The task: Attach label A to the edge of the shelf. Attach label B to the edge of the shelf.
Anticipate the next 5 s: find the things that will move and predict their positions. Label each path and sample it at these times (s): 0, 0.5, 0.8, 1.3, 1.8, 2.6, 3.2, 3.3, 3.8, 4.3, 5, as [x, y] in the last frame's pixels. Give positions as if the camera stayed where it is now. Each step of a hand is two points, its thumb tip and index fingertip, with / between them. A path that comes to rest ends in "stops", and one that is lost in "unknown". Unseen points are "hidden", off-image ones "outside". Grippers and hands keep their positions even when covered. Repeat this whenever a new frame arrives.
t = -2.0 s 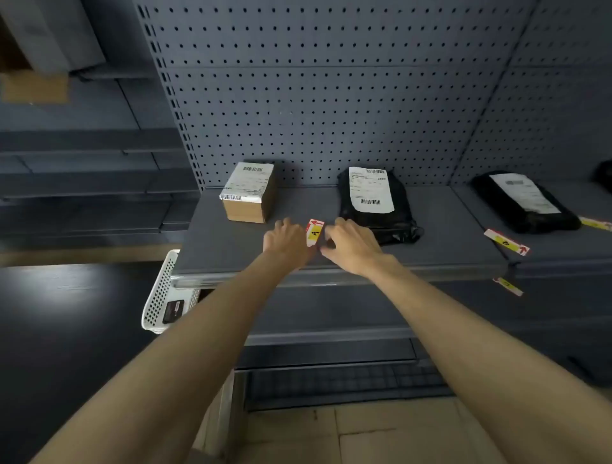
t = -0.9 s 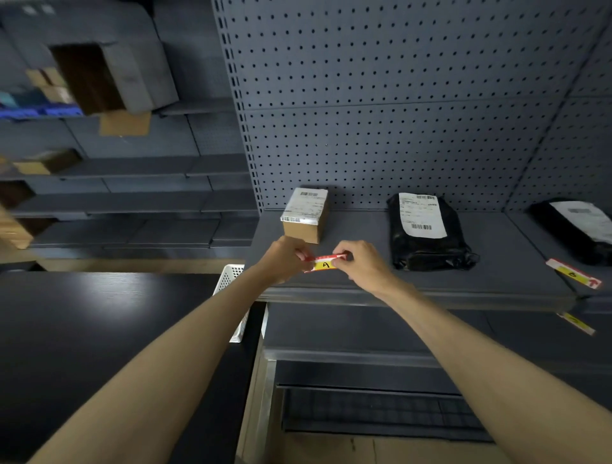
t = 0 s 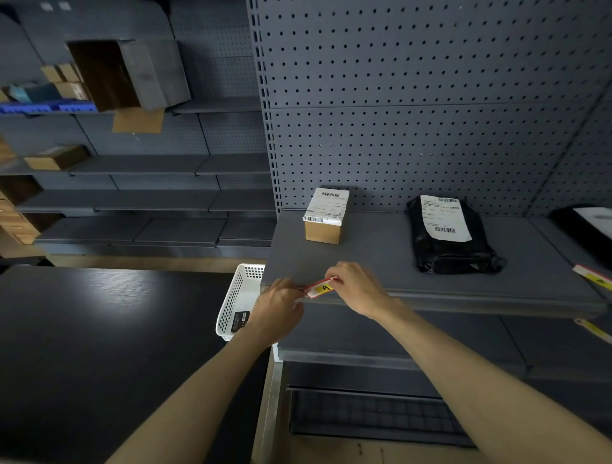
red and yellow label B: [594, 277] [594, 277] [594, 277] [594, 277] [594, 277] [597, 283] [592, 264] [575, 262] [493, 284] [478, 291] [466, 301]
left hand: [298, 300]/[307, 294] [300, 297]/[307, 290] [324, 283]/[319, 283] [500, 274]/[494, 267] outside [604, 284]/[595, 267] [592, 258]/[592, 259] [579, 259]/[576, 258] [461, 311]/[459, 302] [455, 307]/[453, 290] [453, 309]/[456, 302]
right hand: [332, 277]/[327, 281] [325, 282]/[325, 274] [358, 272]/[367, 263] [565, 274]/[576, 279] outside outside outside [605, 259]/[594, 257] [518, 279]/[507, 280] [498, 284]/[488, 289] [488, 290]/[481, 298]

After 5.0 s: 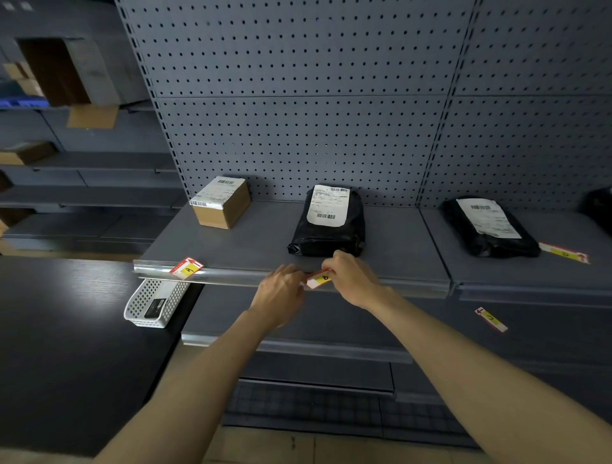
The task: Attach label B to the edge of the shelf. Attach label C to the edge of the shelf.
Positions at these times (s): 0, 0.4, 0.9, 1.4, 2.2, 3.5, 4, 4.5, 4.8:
red and yellow label C: [491, 320] [491, 320] [491, 320] [491, 320] [499, 326] [587, 280] [575, 241] [555, 276] [541, 280]
left hand: [298, 285]/[307, 280] [312, 263]/[309, 254] [463, 252]/[450, 233] [608, 341]/[591, 335] [488, 326]/[496, 315] [583, 273]/[572, 275] [590, 264]/[579, 261] [517, 294]/[514, 290] [519, 293]/[515, 286]
right hand: [332, 268]/[328, 276] [338, 263]/[350, 251] [507, 259]/[518, 252] outside [501, 330]/[510, 327] outside/[605, 276] [600, 249]/[593, 249] [578, 264]/[566, 267] [561, 268]/[550, 272]

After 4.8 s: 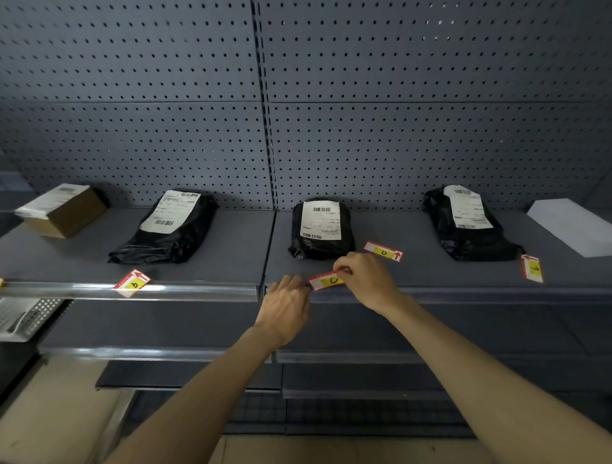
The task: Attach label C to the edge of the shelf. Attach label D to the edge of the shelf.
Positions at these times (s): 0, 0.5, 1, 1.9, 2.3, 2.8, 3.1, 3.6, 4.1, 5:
red and yellow label C: [327, 280] [328, 291] [327, 288] [338, 286] stops
red and yellow label D: [383, 252] [383, 252] [383, 252] [387, 251] [387, 250] [423, 242] [488, 256] [529, 279] [523, 284] [517, 290]
left hand: [305, 294]/[311, 286] [304, 298]/[312, 290] [304, 292]/[310, 287] [377, 241]/[381, 233] [380, 247]/[382, 241] [413, 240]/[417, 244] [476, 256]/[476, 253] [500, 304]/[496, 294] [499, 307]/[495, 287] [498, 300]/[493, 284]
right hand: [339, 269]/[334, 273] [337, 280]/[332, 281] [336, 273]/[334, 263] [393, 255]/[403, 246] [390, 258]/[394, 247] [436, 235]/[432, 238] [508, 250]/[500, 251] [550, 272]/[542, 273] [543, 276]/[535, 279] [529, 278]/[519, 267]

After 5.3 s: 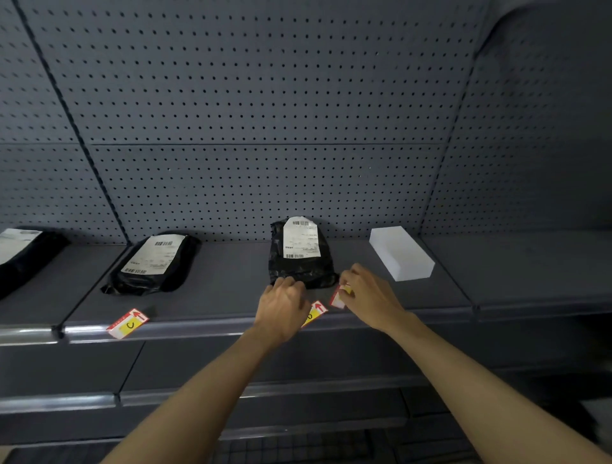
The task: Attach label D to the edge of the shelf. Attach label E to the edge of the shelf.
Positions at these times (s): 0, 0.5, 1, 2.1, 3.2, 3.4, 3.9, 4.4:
red and yellow label E: [340, 297] [347, 288] [361, 285] [445, 294] [440, 303] [441, 303] [441, 304] [436, 311]
left hand: [303, 298]/[300, 296] [346, 289]/[331, 280] [352, 286]/[353, 281] [419, 315]/[414, 312] [421, 332]/[423, 308] [423, 328]/[425, 305] [421, 326]/[420, 308] [421, 324]/[420, 313]
right hand: [341, 286]/[342, 283] [392, 279]/[395, 276] [401, 277]/[401, 276] [462, 288]/[460, 292] [454, 294]/[453, 297] [454, 296]/[454, 297] [454, 298]/[453, 299] [446, 300]/[447, 307]

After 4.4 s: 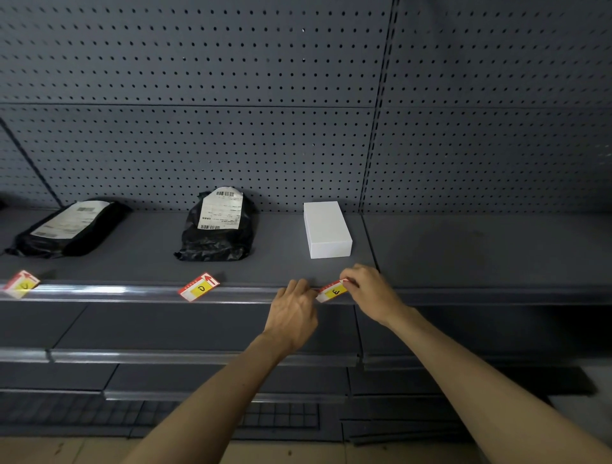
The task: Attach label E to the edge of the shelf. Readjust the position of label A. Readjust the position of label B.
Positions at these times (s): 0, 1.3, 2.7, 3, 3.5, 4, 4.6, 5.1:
left hand: [310, 303]/[317, 291] outside outside outside outside outside outside outside
right hand: [344, 280]/[344, 287] outside outside outside outside outside outside outside

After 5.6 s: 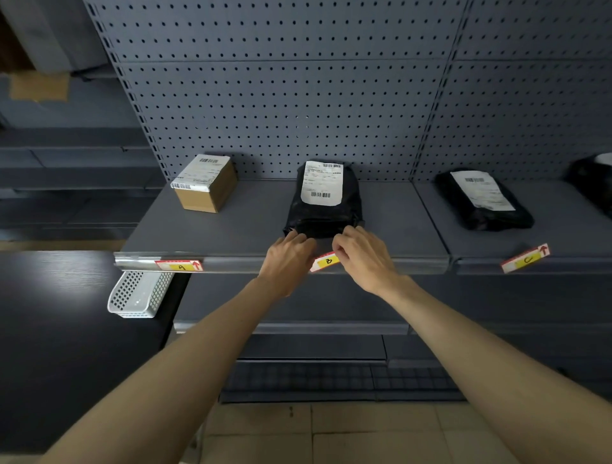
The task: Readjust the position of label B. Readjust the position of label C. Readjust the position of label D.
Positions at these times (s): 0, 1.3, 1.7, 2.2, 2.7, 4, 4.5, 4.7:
red and yellow label B: [325, 261] [313, 265] [313, 265] [313, 265] [313, 265] hidden hidden hidden
red and yellow label C: [525, 258] [525, 258] [525, 258] [529, 262] [531, 268] [576, 268] stops
left hand: [311, 254]/[309, 255] [428, 234]/[418, 232] [517, 239]/[512, 236] [513, 257]/[506, 252] [515, 261]/[513, 259] outside outside outside
right hand: [337, 247]/[337, 248] [480, 238]/[482, 230] [565, 234]/[561, 227] [556, 240]/[547, 240] [557, 256]/[550, 258] outside outside outside

